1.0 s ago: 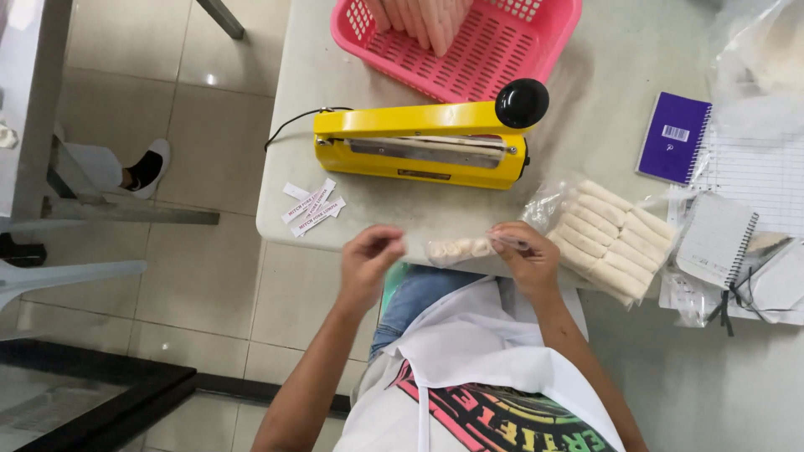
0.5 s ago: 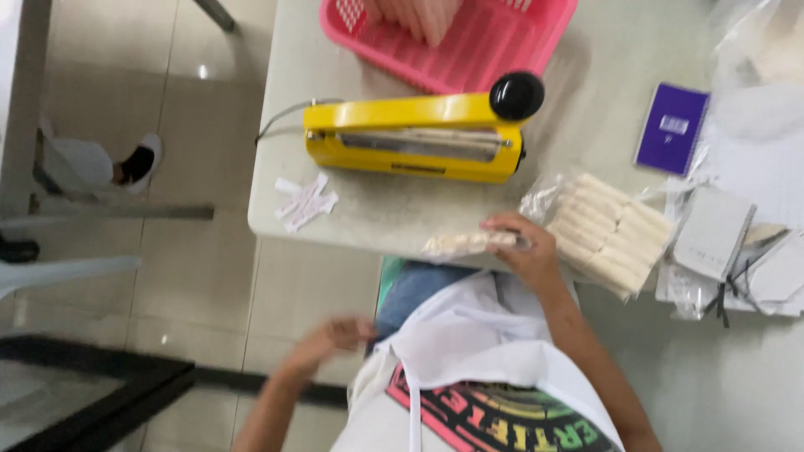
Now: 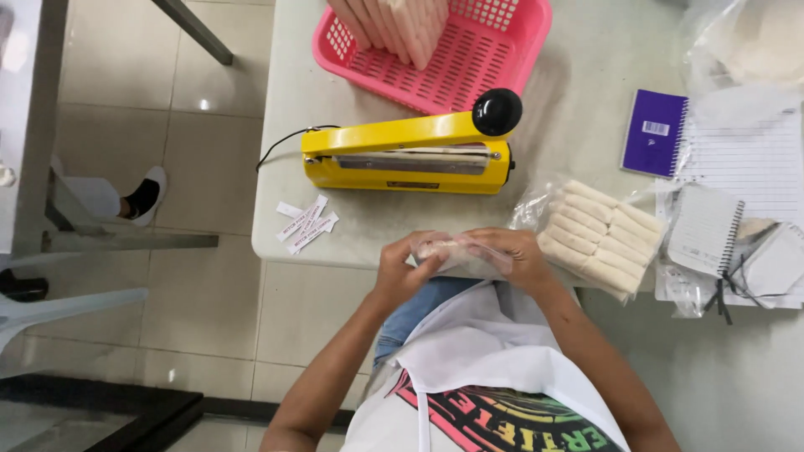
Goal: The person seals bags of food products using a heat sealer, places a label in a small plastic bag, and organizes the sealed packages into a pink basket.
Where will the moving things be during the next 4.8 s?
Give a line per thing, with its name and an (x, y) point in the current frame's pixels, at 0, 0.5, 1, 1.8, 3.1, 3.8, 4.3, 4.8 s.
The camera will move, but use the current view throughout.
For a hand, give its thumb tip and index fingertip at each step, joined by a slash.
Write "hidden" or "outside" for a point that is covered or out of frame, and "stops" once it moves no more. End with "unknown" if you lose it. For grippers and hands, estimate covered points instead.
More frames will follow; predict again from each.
clear bag of spring rolls: (460, 254) (445, 264) (467, 233) (408, 200) (407, 200) (425, 232) stops
small white printed label: hidden hidden hidden hidden hidden hidden (307, 235) (331, 211)
left hand: (448, 251)/(446, 238) (421, 251)/(424, 251) (444, 260)/(451, 221) (391, 212)/(388, 188) (398, 212)/(391, 181) (316, 241)/(304, 226) (303, 234)/(301, 232) (369, 207)/(377, 217)
right hand: (466, 247)/(462, 241) (470, 257)/(451, 248) (499, 199)/(497, 201) (512, 63)/(479, 61) (478, 122)/(514, 108) (446, 229)/(445, 227) (452, 221)/(451, 220) (451, 228)/(451, 221)

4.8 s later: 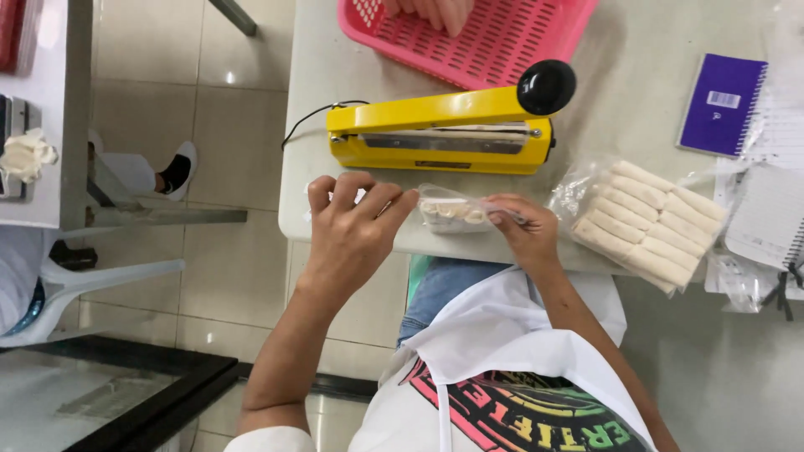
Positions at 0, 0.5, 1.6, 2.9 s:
clear bag of spring rolls: (457, 211) (479, 214) (475, 214) (469, 224)
left hand: (401, 193)/(409, 203) (471, 194)/(473, 206) (455, 201)/(464, 202) (435, 213)/(440, 197)

